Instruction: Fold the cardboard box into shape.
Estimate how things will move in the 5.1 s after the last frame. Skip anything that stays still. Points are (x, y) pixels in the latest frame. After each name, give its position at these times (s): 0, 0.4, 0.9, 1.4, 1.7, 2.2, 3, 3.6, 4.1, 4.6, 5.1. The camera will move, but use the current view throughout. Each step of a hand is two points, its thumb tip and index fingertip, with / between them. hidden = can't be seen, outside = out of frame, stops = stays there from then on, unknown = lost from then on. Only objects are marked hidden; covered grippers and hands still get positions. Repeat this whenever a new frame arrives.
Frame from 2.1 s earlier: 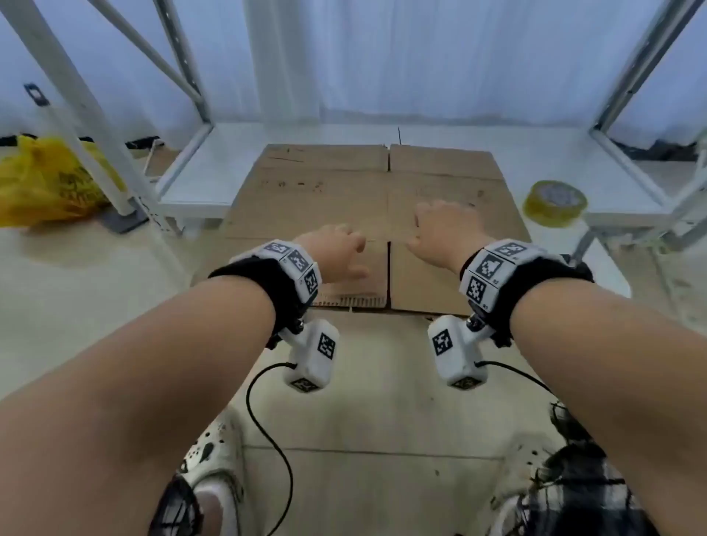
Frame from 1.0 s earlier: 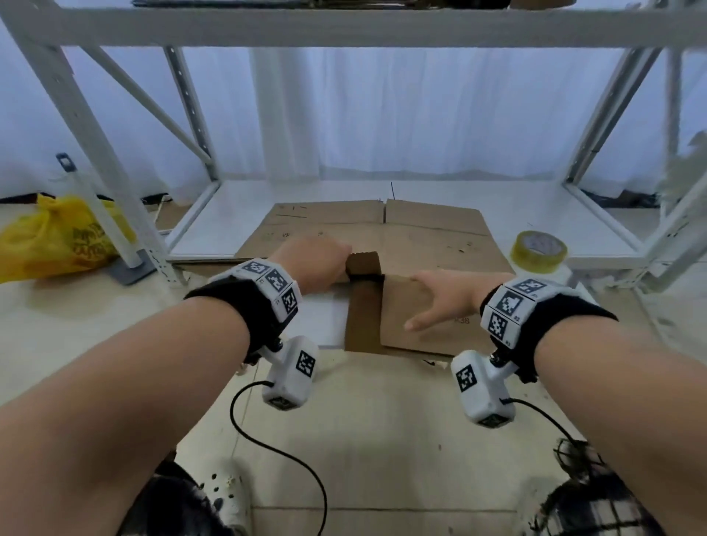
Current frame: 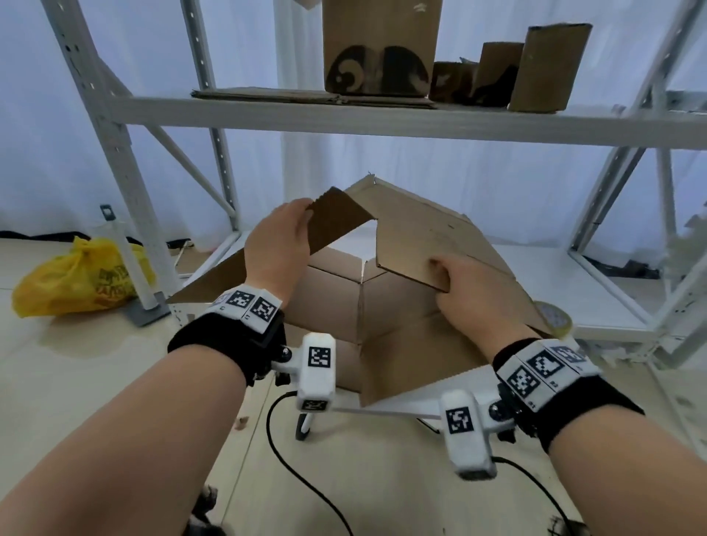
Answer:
brown cardboard box: (370, 287) (359, 291) (364, 218) (356, 207) (357, 203) (349, 229) (345, 288) (345, 286) (352, 284) (346, 277) (349, 274)
left hand: (306, 207)/(308, 197) (305, 217)/(320, 200) (376, 318)/(372, 258) (309, 242)/(319, 243) (347, 257)/(350, 256) (356, 269)/(333, 220) (341, 236)/(349, 234) (316, 225)/(317, 227) (361, 210)/(361, 209) (369, 187)/(338, 164) (391, 274)/(385, 201)
right hand: (445, 285)/(431, 251) (449, 254)/(442, 248) (457, 221)/(458, 216) (432, 217)/(435, 198) (438, 224)/(440, 211) (449, 269)/(446, 254) (417, 275)/(422, 266) (434, 260)/(428, 258) (435, 254)/(465, 221) (416, 242)/(421, 233) (418, 240)/(443, 221)

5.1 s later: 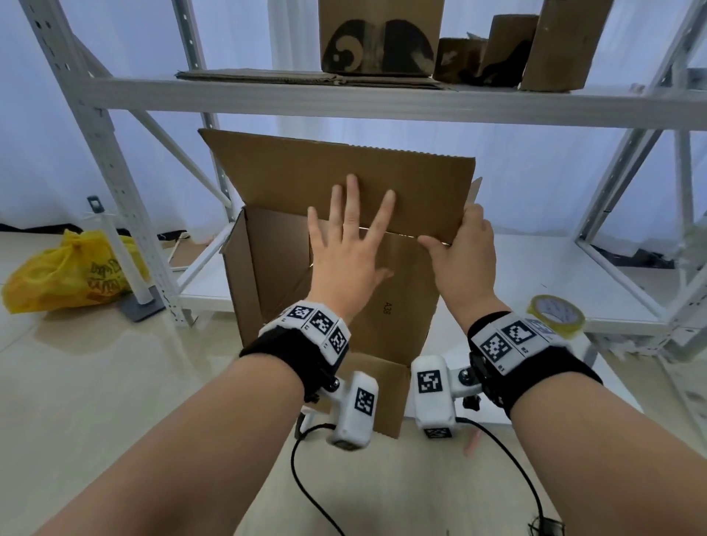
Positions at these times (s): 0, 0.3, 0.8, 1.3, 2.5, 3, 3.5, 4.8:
brown cardboard box: (348, 271) (352, 276) (334, 285) (338, 283) (352, 275) (338, 282) (342, 279) (349, 265)
left hand: (394, 271)/(387, 191) (394, 271)/(404, 216) (263, 264)/(222, 208) (286, 255)/(273, 258) (350, 246)/(312, 227) (301, 236)/(301, 223) (318, 294)/(305, 239) (321, 304)/(312, 296)
right hand: (423, 233)/(450, 213) (426, 234)/(451, 207) (419, 236)/(459, 199) (415, 235)/(449, 196) (408, 233)/(425, 243) (427, 244)/(411, 237) (423, 236)/(410, 256) (356, 260)/(384, 223)

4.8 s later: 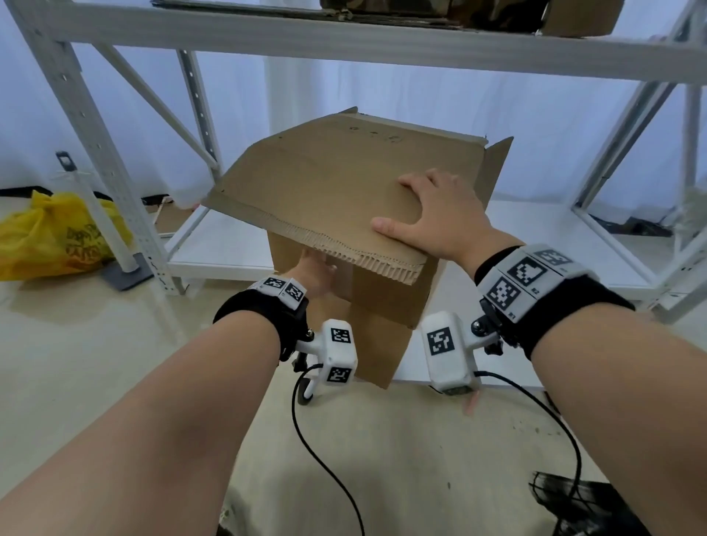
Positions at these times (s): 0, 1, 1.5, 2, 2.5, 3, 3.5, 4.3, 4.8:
brown cardboard box: (359, 227) (375, 220) (372, 222) (372, 210) (382, 210) (375, 207) (391, 209) (430, 176) (396, 218)
left hand: (327, 269)/(316, 261) (388, 249)/(365, 195) (300, 307)/(288, 300) (306, 269)/(285, 265) (377, 244)/(346, 252) (322, 247)/(268, 211) (324, 246)/(293, 227) (321, 80)/(294, 56) (299, 189)/(273, 169)
right hand: (373, 219)/(400, 180) (420, 224)/(433, 178) (404, 237)/(430, 185) (407, 236)/(430, 184) (420, 224)/(431, 188) (438, 225)/(482, 203) (463, 243)/(482, 236) (576, 94)/(587, 117) (517, 188)/(518, 149)

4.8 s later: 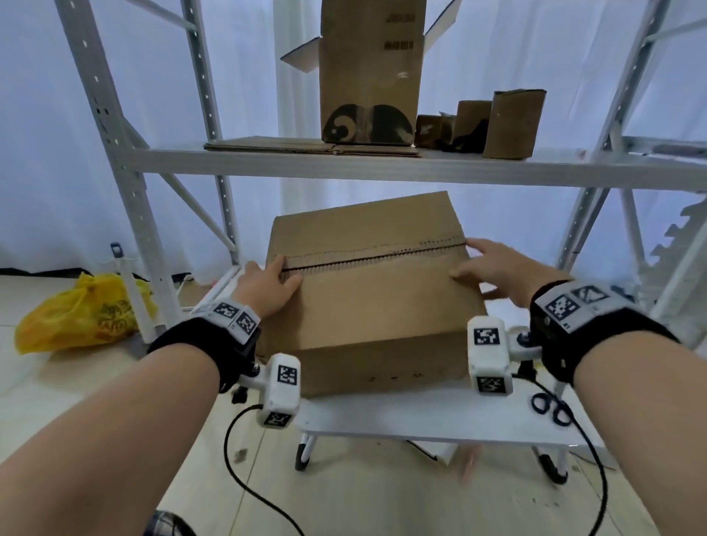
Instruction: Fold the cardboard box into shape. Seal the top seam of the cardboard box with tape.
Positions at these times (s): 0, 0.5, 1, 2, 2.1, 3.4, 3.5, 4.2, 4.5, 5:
brown cardboard box: (370, 293) (376, 298) (366, 288) (358, 326) (361, 327) (372, 317) (379, 319) (375, 333) stops
yellowish roll of clear tape: (524, 344) (524, 344) (524, 344) (524, 344) (524, 344) (524, 344) (524, 344) (538, 344) (519, 353) (542, 334)
left hand: (299, 273)/(281, 259) (312, 262)/(293, 248) (313, 265)/(290, 252) (311, 284)/(280, 270) (312, 285)/(280, 257) (394, 274)/(381, 266) (429, 279)/(419, 271) (523, 362)/(532, 338) (518, 367)/(518, 360) (544, 360)/(540, 354)
right hand: (451, 271)/(453, 244) (451, 280)/(463, 261) (430, 281)/(441, 277) (420, 285)/(430, 278) (427, 285)/(435, 279) (517, 314)/(503, 309) (538, 326)/(523, 322) (570, 400)/(567, 393) (563, 391)/(560, 381) (569, 315)/(559, 317)

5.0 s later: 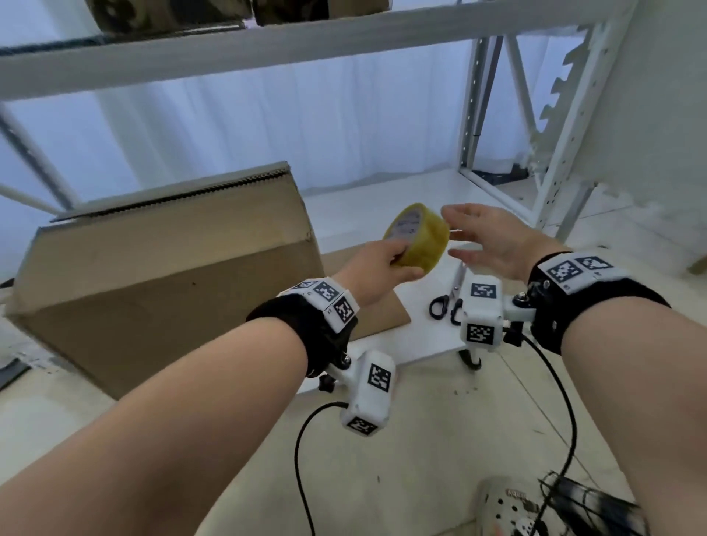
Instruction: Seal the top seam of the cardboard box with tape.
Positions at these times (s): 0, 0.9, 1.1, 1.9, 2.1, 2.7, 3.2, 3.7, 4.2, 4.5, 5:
brown cardboard box: (177, 276) (177, 276) (177, 276) (177, 276) (177, 276) (272, 282) (270, 283) (271, 293) (260, 289) (238, 301) (190, 305)
yellowish roll of clear tape: (416, 239) (179, 224) (159, 232) (191, 248) (199, 231) (155, 175) (193, 214) (169, 229) (159, 243) (74, 205) (96, 226)
left hand: (422, 269)/(419, 263) (156, 170)/(163, 165) (133, 170)/(132, 175) (43, 130)/(18, 147) (40, 138)/(46, 169) (99, 229)/(68, 200) (122, 235)/(110, 222) (115, 263)/(95, 251) (96, 268)/(85, 253) (81, 271)/(76, 262) (31, 241)/(79, 244)
right hand: (438, 208)/(436, 213) (163, 150)/(171, 150) (134, 158)/(140, 149) (117, 170)/(156, 185) (133, 156)/(162, 173) (132, 132)/(153, 144) (176, 183)/(193, 191) (150, 190)/(168, 200) (132, 206)/(155, 208) (15, 166)/(41, 177) (35, 203)/(58, 208)

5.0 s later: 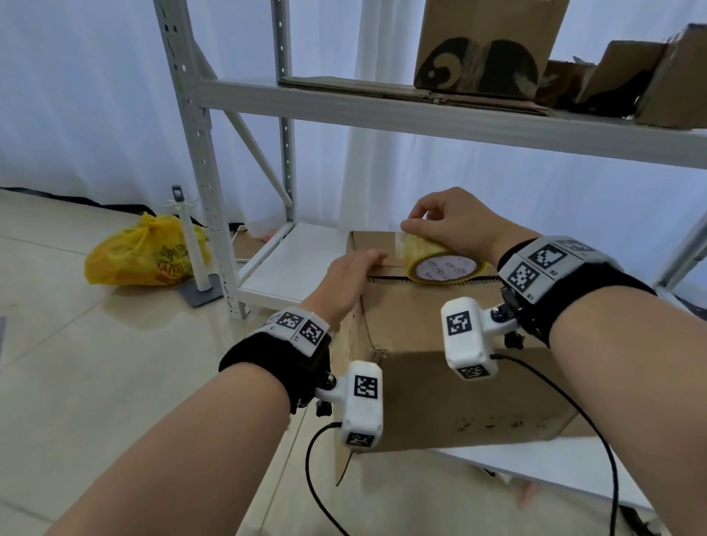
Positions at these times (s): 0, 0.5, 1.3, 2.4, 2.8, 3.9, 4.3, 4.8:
yellowish roll of clear tape: (440, 259) (448, 261) (448, 262) (431, 247) (443, 249) (424, 245) (419, 246) (439, 247)
left hand: (374, 247)/(392, 258) (400, 251)/(412, 245) (393, 248)/(388, 256) (354, 238)/(354, 248) (364, 253)/(365, 263) (338, 275)/(347, 281) (333, 267)/(338, 272) (373, 280)/(350, 263)
right hand: (399, 224)/(407, 231) (411, 224)/(417, 233) (410, 223)/(416, 232) (410, 216)/(435, 229) (415, 224)/(448, 232) (394, 228)/(437, 205) (385, 230)/(421, 206) (428, 211)/(477, 220)

